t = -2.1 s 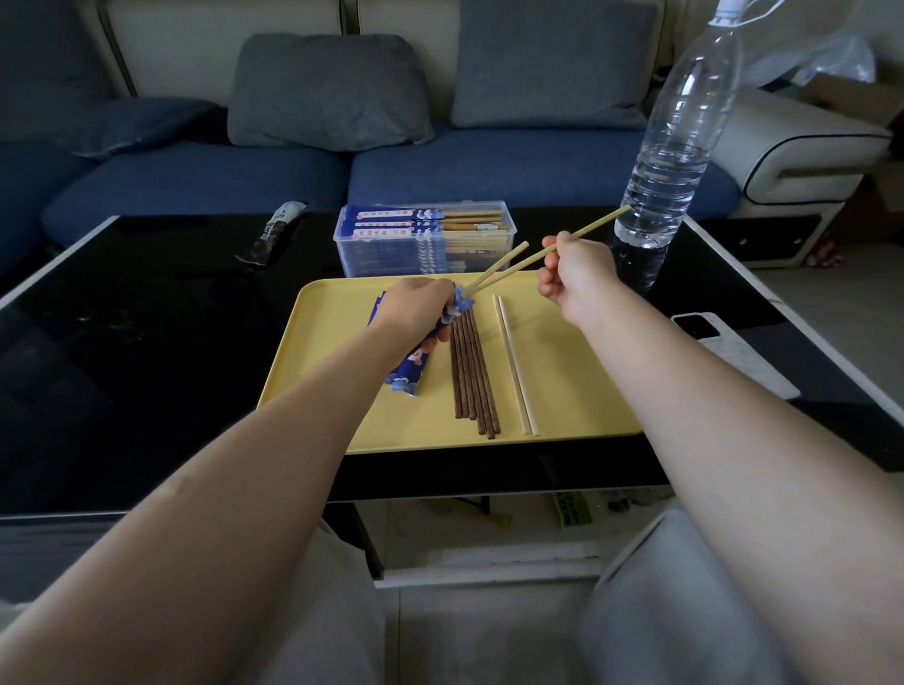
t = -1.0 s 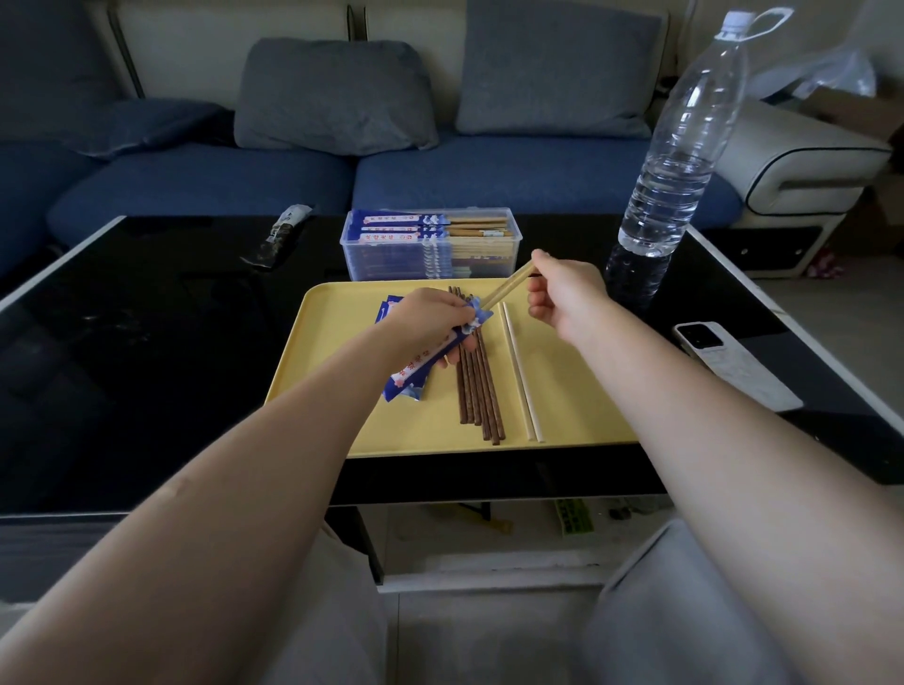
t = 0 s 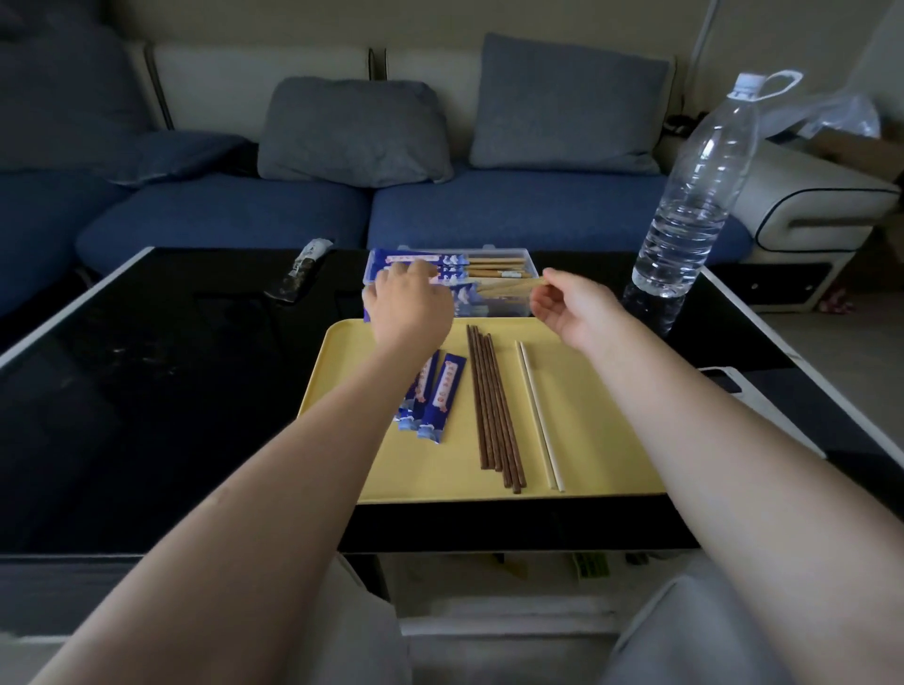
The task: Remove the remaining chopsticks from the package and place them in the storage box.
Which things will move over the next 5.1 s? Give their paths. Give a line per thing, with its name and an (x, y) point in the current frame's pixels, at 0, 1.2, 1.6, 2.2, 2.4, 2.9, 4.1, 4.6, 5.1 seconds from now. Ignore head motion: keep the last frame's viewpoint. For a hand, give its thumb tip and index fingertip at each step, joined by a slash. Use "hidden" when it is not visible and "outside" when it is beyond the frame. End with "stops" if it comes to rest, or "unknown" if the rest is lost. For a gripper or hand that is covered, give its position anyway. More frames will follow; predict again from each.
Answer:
blue paper chopstick sleeve: (455, 294) (424, 273) (431, 270) (422, 273) stops
light bamboo chopstick: (473, 288) (461, 269) (460, 267) hidden hidden hidden hidden hidden hidden
light bamboo chopstick: (476, 294) (463, 272) (462, 271) hidden hidden hidden hidden hidden hidden
blue paper chopstick sleeve: (442, 395) (442, 395) (442, 395) (442, 395) (444, 404) (450, 331) (455, 392) (449, 386) (443, 395)
light bamboo chopstick: (541, 412) (541, 412) (541, 412) (541, 412) (541, 412) (541, 412) (517, 415) (524, 334) (586, 293)
left hand: (429, 283)/(428, 266) (425, 313)/(418, 268) (420, 297)/(410, 259) (449, 409)/(440, 371) (450, 405)/(439, 368) (453, 334)/(454, 339) (480, 374)/(457, 383) (471, 370)/(451, 382) (476, 384)/(458, 385)
right hand: (541, 275)/(536, 280) (478, 289)/(488, 276) (493, 260)/(494, 255) (496, 347)/(513, 364) (505, 353)/(520, 372) (461, 388)/(454, 328) (516, 406)/(523, 412) (525, 324)/(518, 320) (592, 290)/(576, 290)

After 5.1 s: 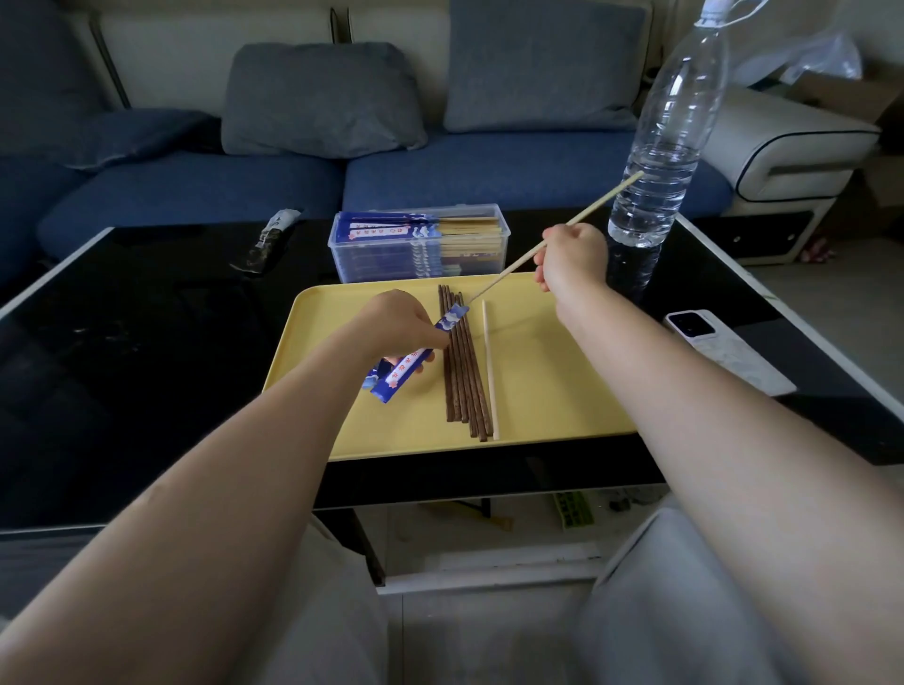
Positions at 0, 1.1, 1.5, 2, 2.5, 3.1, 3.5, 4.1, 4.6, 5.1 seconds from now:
blue paper chopstick sleeve: (417, 356) (435, 366) (423, 373) (427, 374) (426, 374) (421, 377) (430, 377) (421, 354) (421, 335) (404, 190)
light bamboo chopstick: (554, 239) (467, 317) (440, 326) (434, 325) (432, 326) (445, 328) (460, 329) (455, 311) (457, 300) (448, 194)
light bamboo chopstick: (490, 369) (490, 369) (493, 369) (498, 355) (499, 300) (527, 257) (508, 282) (463, 303) (460, 295) (448, 192)
left hand: (448, 340)/(430, 344) (465, 328)/(463, 338) (445, 336)/(437, 339) (443, 338)/(427, 343) (442, 336)/(427, 342) (449, 340)/(436, 343) (461, 337)/(451, 339) (455, 316)/(451, 325) (442, 300)/(447, 312) (400, 233)/(389, 190)
right hand: (559, 235)/(544, 238) (493, 270)/(483, 285) (489, 356)/(504, 357) (490, 325)/(500, 328) (506, 290)/(497, 290) (530, 251)/(511, 256) (508, 270)/(504, 269) (471, 278)/(471, 291) (494, 257)/(491, 274) (507, 196)/(502, 203)

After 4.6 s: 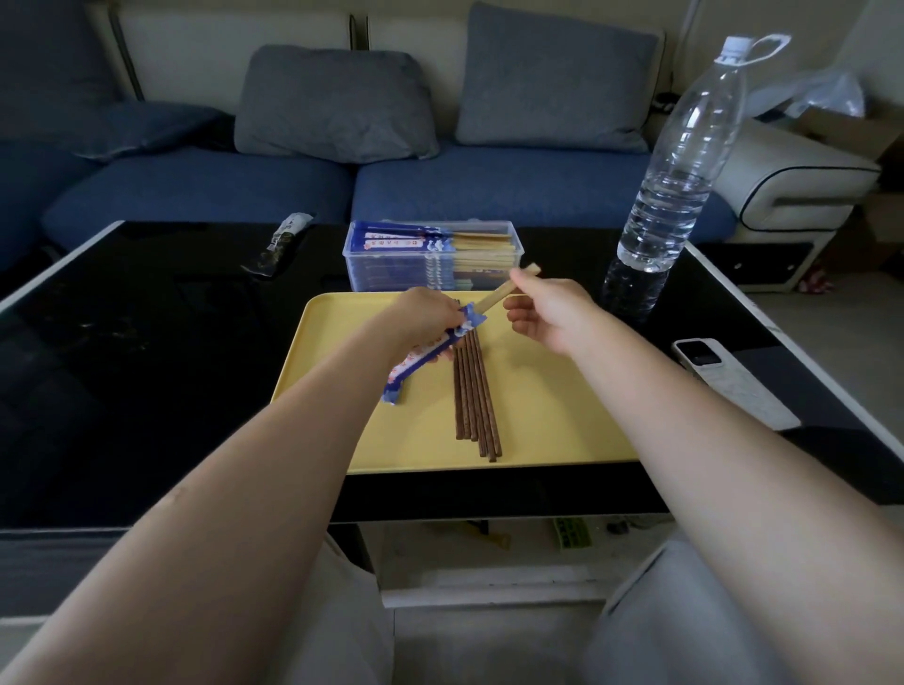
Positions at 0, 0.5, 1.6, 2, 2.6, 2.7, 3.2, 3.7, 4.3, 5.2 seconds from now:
blue paper chopstick sleeve: (434, 347) (423, 202) (420, 231) (401, 236) stops
light bamboo chopstick: (470, 315) (466, 208) (453, 231) hidden hidden hidden hidden hidden hidden hidden
light bamboo chopstick: (477, 312) (468, 209) (453, 231) hidden hidden hidden hidden hidden hidden hidden
blue paper chopstick sleeve: hidden (387, 346) (387, 346) (390, 371) (433, 300) (447, 289) (456, 279) (431, 335) (398, 356) (420, 343)
dark brown chopstick: hidden (485, 380) (485, 380) (485, 380) (485, 380) (485, 380) (485, 380) (485, 380) (502, 379) (559, 254)
left hand: (457, 315)/(461, 326) (416, 245)/(407, 201) (425, 257)/(407, 205) (398, 345)/(393, 344) (429, 313)/(434, 305) (442, 300)/(445, 295) (444, 311)/(450, 270) (449, 349)/(432, 349) (429, 331)/(402, 344) (450, 350)/(439, 352)
right hand: (510, 275)/(505, 291) (524, 214)/(519, 221) (460, 222)/(474, 209) (467, 322)/(486, 331) (483, 310)/(477, 326) (467, 302)/(466, 320) (493, 302)/(484, 298) (487, 318)/(476, 327) (482, 370)/(481, 337) (567, 247)/(544, 262)

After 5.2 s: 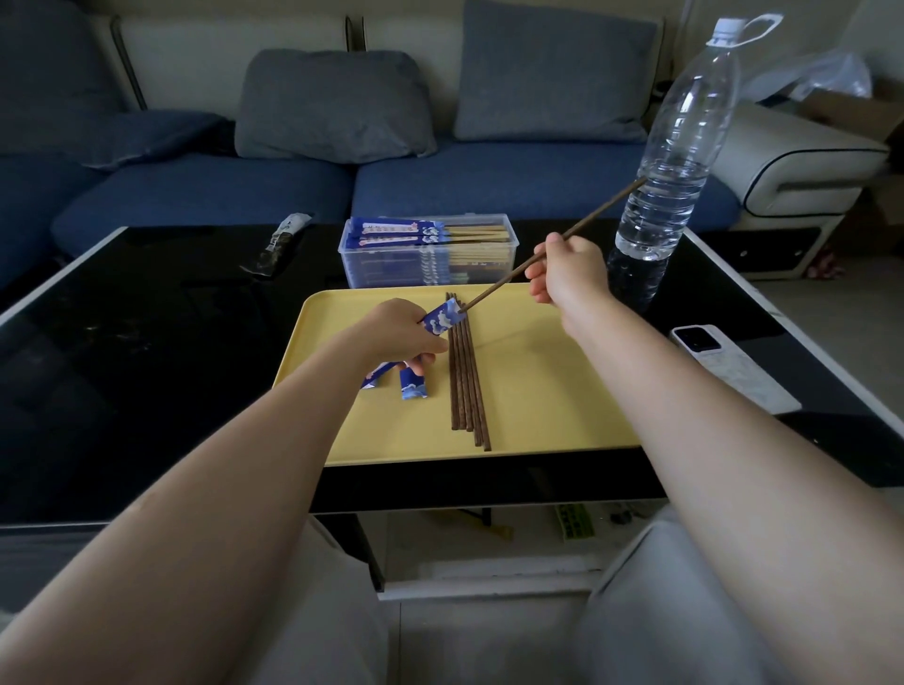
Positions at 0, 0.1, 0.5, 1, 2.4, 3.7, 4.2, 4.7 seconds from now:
blue paper chopstick sleeve: (417, 339) (417, 340) (416, 347) (398, 345) (385, 354) (422, 314) (418, 347) (417, 328)
dark brown chopstick: (551, 246) (551, 247) (465, 300) (437, 298) (412, 302) (443, 302) (458, 299) (444, 303)
dark brown chopstick: (472, 370) (472, 370) (472, 370) (472, 370) (506, 238) (527, 253) (485, 277) (448, 304)
left hand: (445, 344)/(434, 347) (448, 345)/(437, 347) (461, 333)/(444, 340) (443, 315)/(423, 335) (409, 315)/(402, 307) (430, 308)/(435, 315) (449, 309)/(456, 312) (438, 306)/(433, 317)
right hand: (558, 238)/(537, 254) (559, 239)/(538, 255) (462, 278)/(464, 306) (485, 291)/(479, 310) (505, 250)/(501, 265) (516, 252)/(512, 257) (474, 274)/(497, 259) (505, 269)/(507, 255)

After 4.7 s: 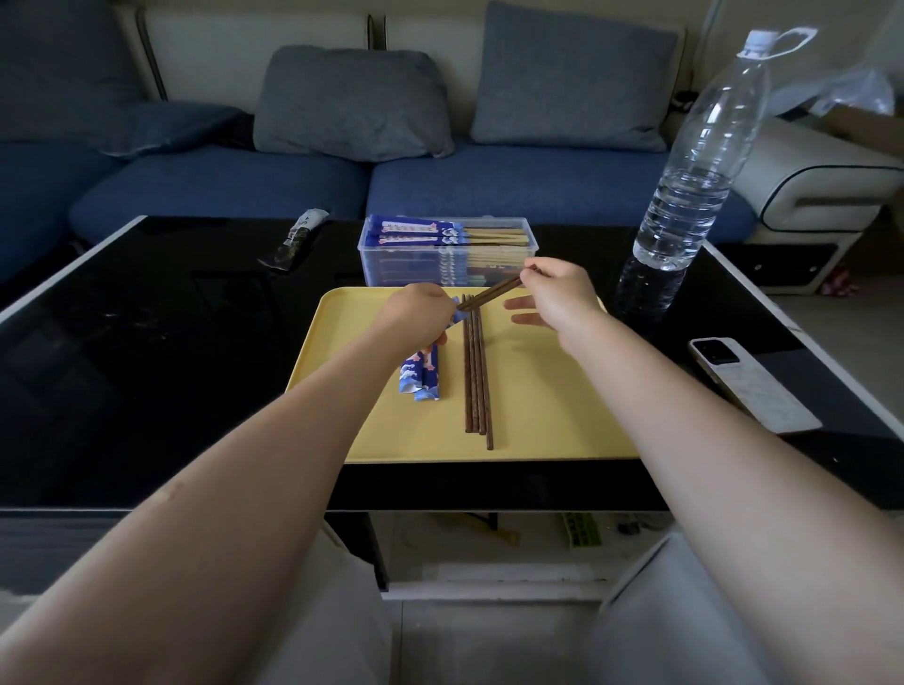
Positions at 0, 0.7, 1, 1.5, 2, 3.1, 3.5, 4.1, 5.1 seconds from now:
blue paper chopstick sleeve: (435, 328) (422, 223) (422, 221) (419, 223) (425, 230) (416, 226) stops
dark brown chopstick: (463, 304) (473, 223) (472, 219) (466, 230) (466, 231) hidden hidden hidden hidden
dark brown chopstick: (469, 305) (476, 225) (474, 221) (468, 232) (468, 233) hidden hidden hidden hidden
blue paper chopstick sleeve: (411, 367) (411, 367) (411, 367) (411, 367) (411, 367) (412, 372) (404, 368) (431, 317) (423, 346)
dark brown chopstick: (484, 374) (484, 374) (484, 374) (484, 374) (484, 374) (484, 374) (495, 378) stops
left hand: (458, 307)/(453, 317) (427, 267)/(421, 216) (425, 275)/(419, 224) (425, 251)/(403, 210) (419, 231)/(397, 225) (418, 355)/(405, 338) (418, 352)/(400, 325) (432, 314)/(431, 313) (455, 339)/(431, 337)
right hand: (526, 273)/(528, 258) (530, 222)/(532, 226) (519, 230)/(537, 211) (488, 238)/(502, 226) (472, 242)/(486, 221) (480, 363)/(503, 359) (487, 362)/(496, 365) (472, 314)/(480, 340) (491, 358)/(510, 367)

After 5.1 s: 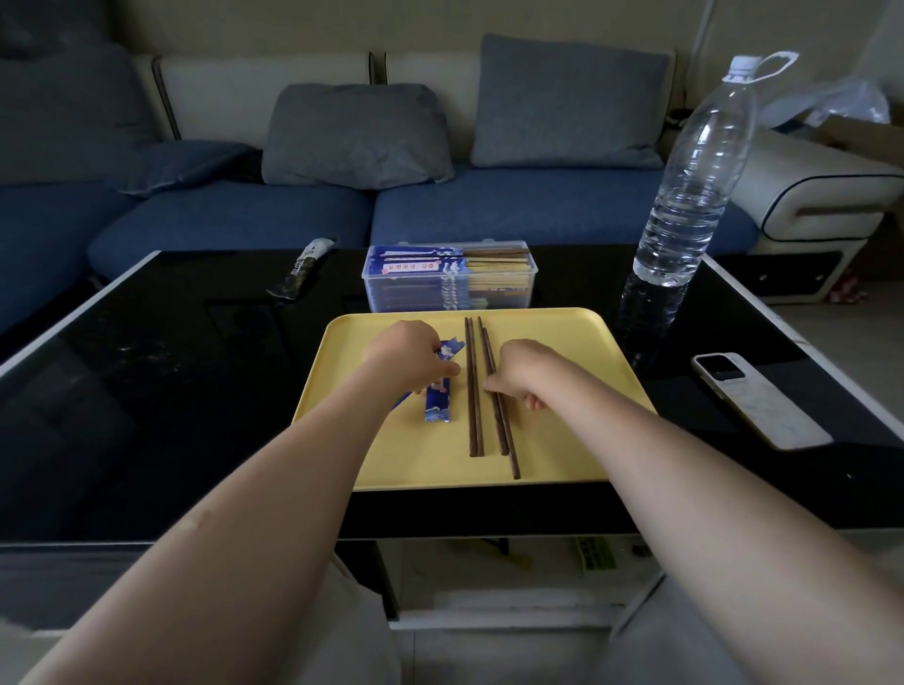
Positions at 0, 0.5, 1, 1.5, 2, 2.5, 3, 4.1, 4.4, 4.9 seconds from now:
blue paper chopstick sleeve: (428, 370) (429, 360) (400, 354) (423, 345) (415, 343) (416, 313) (387, 347) (395, 344) (405, 340) (402, 322)
dark brown chopstick: (501, 403) (495, 365) (504, 261) (543, 269) (430, 281) (427, 286) (442, 316) (446, 315) (460, 310) (457, 294)
dark brown chopstick: (493, 388) (493, 388) (493, 388) (493, 388) (493, 388) (495, 374) (522, 271) (532, 277) (487, 299) (461, 298)
left hand: (458, 364)/(434, 362) (450, 363)/(429, 356) (439, 353)/(427, 341) (447, 352)/(434, 332) (442, 302)/(433, 302) (436, 307)/(424, 301) (426, 337)/(418, 331) (434, 335)/(424, 322) (450, 329)/(442, 318) (450, 313)/(445, 301)
right hand: (494, 381)/(513, 390) (495, 355)/(499, 366) (507, 273)/(499, 278) (542, 266)/(523, 280) (474, 355)/(483, 371) (483, 365)/(491, 363) (516, 265)/(503, 288) (539, 269)/(535, 272) (491, 297)/(495, 290) (539, 269)/(531, 265)

